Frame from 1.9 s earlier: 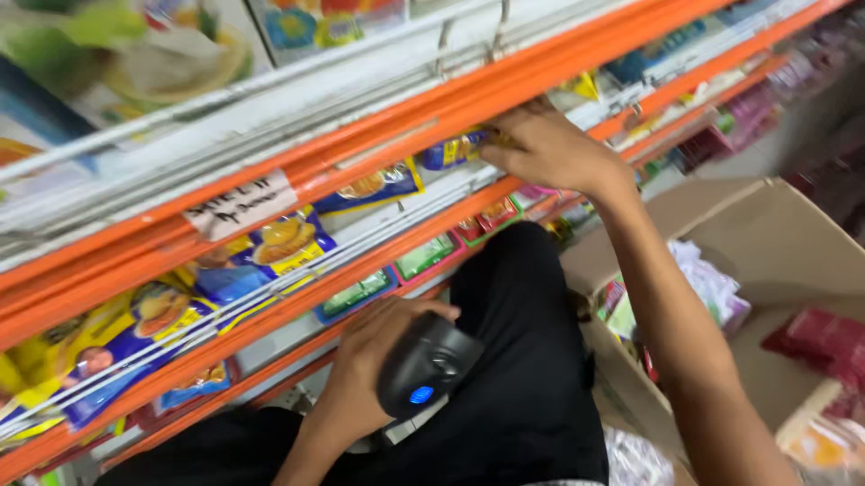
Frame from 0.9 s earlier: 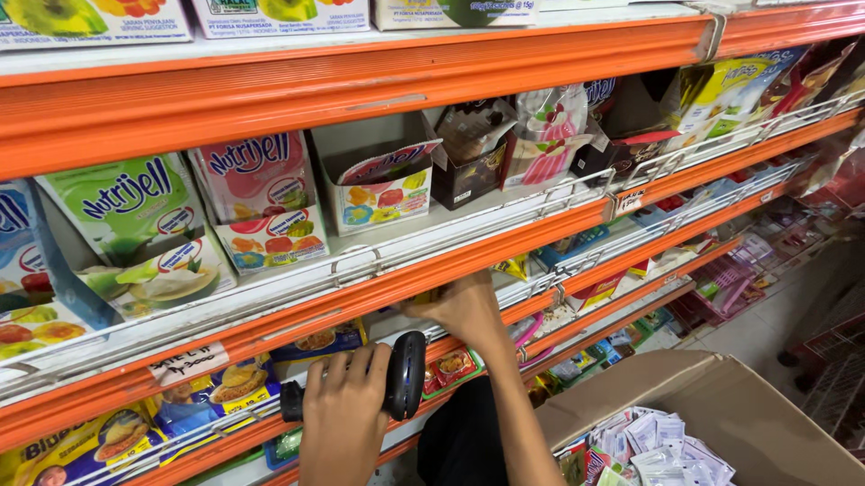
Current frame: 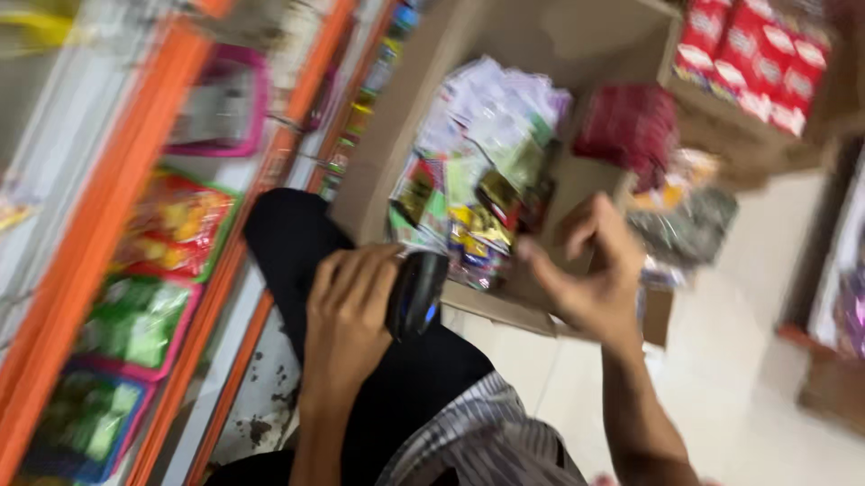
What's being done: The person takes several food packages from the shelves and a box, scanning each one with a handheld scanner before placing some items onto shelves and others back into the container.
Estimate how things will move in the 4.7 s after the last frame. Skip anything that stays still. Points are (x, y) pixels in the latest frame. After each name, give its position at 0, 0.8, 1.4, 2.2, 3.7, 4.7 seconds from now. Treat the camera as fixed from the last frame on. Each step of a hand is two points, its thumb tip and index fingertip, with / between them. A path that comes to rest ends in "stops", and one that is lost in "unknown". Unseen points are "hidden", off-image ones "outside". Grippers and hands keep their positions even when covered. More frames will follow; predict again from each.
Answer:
black handheld barcode scanner: (416, 294) (437, 276) (437, 274) (399, 368) (330, 412) (334, 404)
yellow and blue Blue Band sachet strip: (476, 240) (480, 257) (463, 221) (453, 309) (365, 328) (434, 304)
left hand: (399, 288)/(395, 260) (426, 280)/(422, 257) (427, 262)/(426, 249) (435, 326)/(419, 313) (394, 425)/(389, 408) (373, 404)/(356, 383)
right hand: (529, 243)/(570, 258) (452, 260)/(441, 251) (458, 276)/(447, 275) (493, 308)/(473, 298) (407, 303)/(393, 278) (462, 238)/(461, 207)

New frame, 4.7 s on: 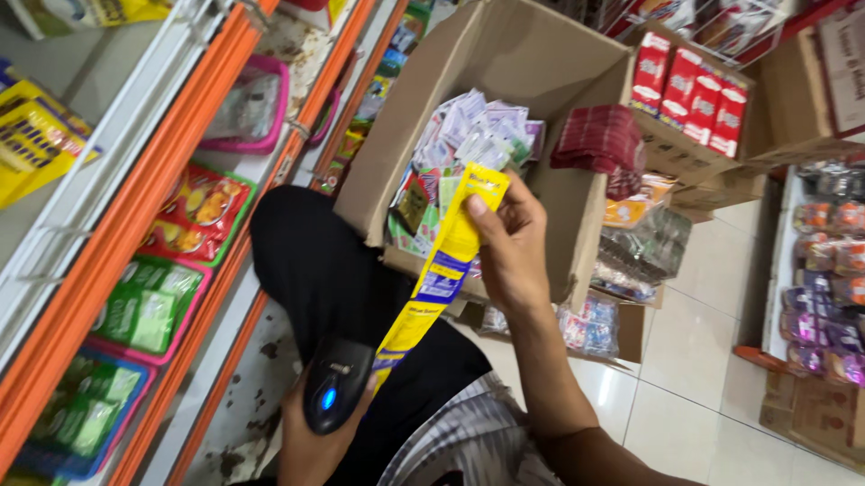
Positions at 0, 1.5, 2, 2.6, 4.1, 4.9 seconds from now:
black handheld barcode scanner: (335, 383) (374, 406) (341, 436) (287, 485) (188, 483) (252, 471)
yellow and blue Blue Band sachet strip: (438, 277) (403, 282) (361, 286) (311, 266) (234, 389) (233, 360)
left hand: (374, 383)/(357, 364) (386, 400)/(376, 371) (393, 345)/(377, 304) (308, 462)/(249, 418) (247, 444)/(228, 441) (278, 471)/(249, 453)
right hand: (472, 198)/(468, 176) (410, 260)/(438, 255) (430, 210)/(392, 219) (316, 268)/(296, 238) (243, 410)/(220, 395) (237, 369)/(227, 352)

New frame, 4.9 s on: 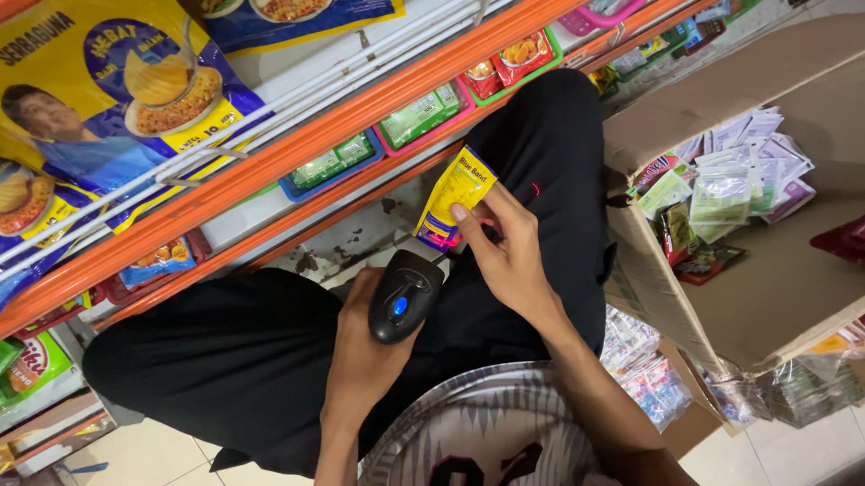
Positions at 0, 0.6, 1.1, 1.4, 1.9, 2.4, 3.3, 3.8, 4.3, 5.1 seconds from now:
black handheld barcode scanner: (404, 296) (404, 298) (360, 275) (413, 279) (385, 304) (337, 294) (496, 351) (517, 201) (460, 159) (480, 138)
yellow and blue Blue Band sachet strip: (454, 200) (460, 201) (488, 357) (521, 228) (455, 265) (434, 270) (510, 237) outside outside outside
left hand: (422, 312)/(410, 280) (422, 310)/(412, 286) (421, 288)/(384, 227) (468, 304)/(452, 288) (452, 292)/(435, 271) (413, 257)/(384, 265) (497, 319)/(522, 285) (439, 192)/(514, 123) (383, 172)/(437, 65) (436, 140)/(445, 59)
right hand: (454, 209)/(452, 189) (457, 212)/(456, 191) (498, 332)/(471, 304) (689, 224)/(587, 200) (445, 303)/(444, 248) (447, 289)/(443, 265) (514, 236)/(490, 196) outside outside outside

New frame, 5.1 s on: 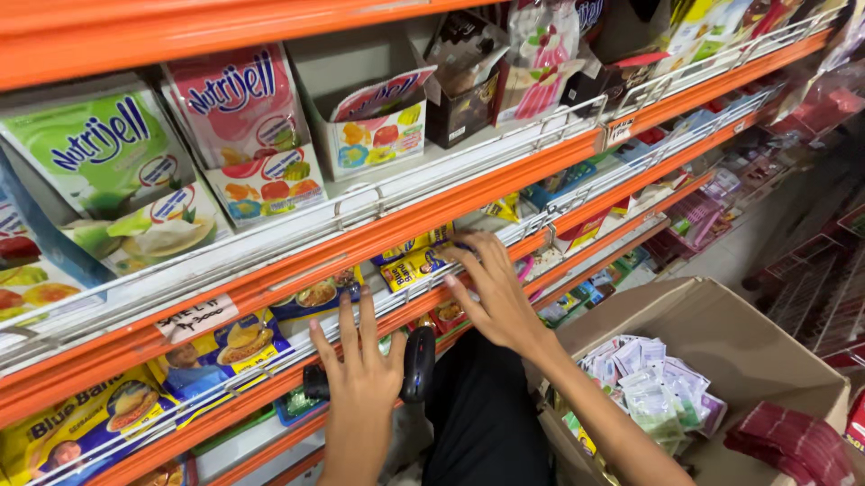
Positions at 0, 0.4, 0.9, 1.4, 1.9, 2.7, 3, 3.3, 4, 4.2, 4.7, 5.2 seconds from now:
black handheld barcode scanner: (416, 364) (434, 376) (604, 473) (585, 483) (588, 480) (422, 481) (339, 444) (355, 427) (346, 426) (352, 430) (378, 456) (387, 470)
yellow and blue Blue Band sachet strip: hidden hidden (613, 440) (572, 450) (580, 453) (523, 455) (429, 433) (419, 447) (400, 440) (403, 437) (428, 441) (444, 403)
left hand: (390, 368)/(394, 323) (405, 369)/(422, 340) (567, 466)/(610, 433) (565, 467)/(589, 441) (583, 469)/(592, 438) outside/(471, 463) (385, 459)/(369, 434) (383, 462)/(385, 437) (379, 448)/(377, 426) (381, 442)/(375, 433) (393, 476)/(393, 446) outside/(394, 447)
right hand: (446, 280)/(443, 252) (526, 366)/(512, 322) (634, 418)/(629, 395) (572, 485)/(560, 479) (588, 459)/(578, 442) (601, 430)/(589, 418) (479, 419)/(465, 407) (436, 432)/(433, 410) (427, 478)/(415, 436) (426, 477)/(414, 429) (472, 402)/(432, 393) (512, 400)/(479, 362)

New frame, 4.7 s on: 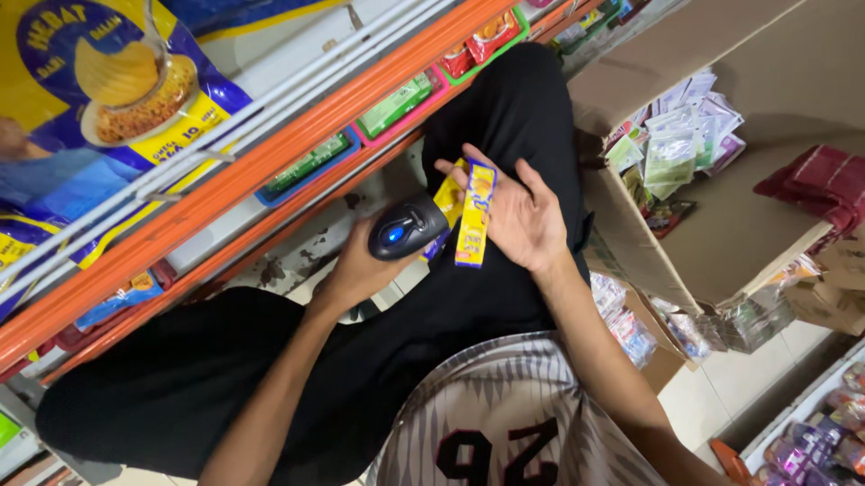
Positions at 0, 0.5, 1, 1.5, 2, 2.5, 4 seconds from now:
black handheld barcode scanner: (406, 228) (416, 240) (409, 228) (425, 237) (426, 247) (412, 250) (375, 225)
yellow and blue Blue Band sachet strip: (465, 209) (485, 166) (465, 194) (504, 169) (511, 159) (512, 196) (439, 158)
left hand: (429, 248)/(421, 216) (426, 263)/(421, 216) (429, 250)/(420, 218) (429, 254)/(424, 207) (430, 262)/(425, 205) (412, 257)/(419, 195) (373, 253)/(358, 205)
right hand: (523, 163)/(463, 152) (585, 162)/(535, 109) (497, 176)/(488, 159) (541, 145)/(528, 142) (546, 146)/(533, 141) (529, 180)/(511, 173) (449, 162)/(428, 158)

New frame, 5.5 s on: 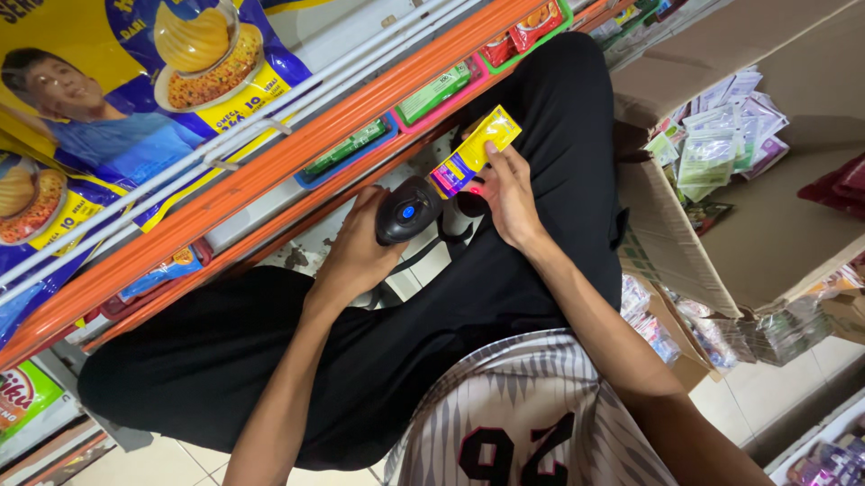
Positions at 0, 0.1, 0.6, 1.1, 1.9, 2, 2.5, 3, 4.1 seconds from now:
black handheld barcode scanner: (407, 211) (407, 211) (408, 215) (407, 207) (388, 187) (395, 192) (393, 211) (401, 213) (404, 190)
yellow and blue Blue Band sachet strip: (474, 151) (474, 152) (472, 161) (474, 150) (435, 214) (439, 202) (468, 160) (467, 175) (450, 168)
left hand: (412, 236)/(401, 205) (412, 236)/(403, 205) (415, 237)/(404, 210) (411, 230)/(399, 200) (425, 217)/(422, 196) (417, 214)/(410, 187) (393, 227)/(392, 205) (417, 234)/(412, 192) (412, 212)/(403, 179)
right hand: (492, 144)/(468, 138) (493, 144)/(468, 139) (493, 144)/(468, 138) (466, 161)/(463, 139) (448, 204)/(422, 193) (444, 195)/(423, 182) (488, 147)/(474, 132) (484, 151)/(464, 141) (445, 174)/(433, 173)

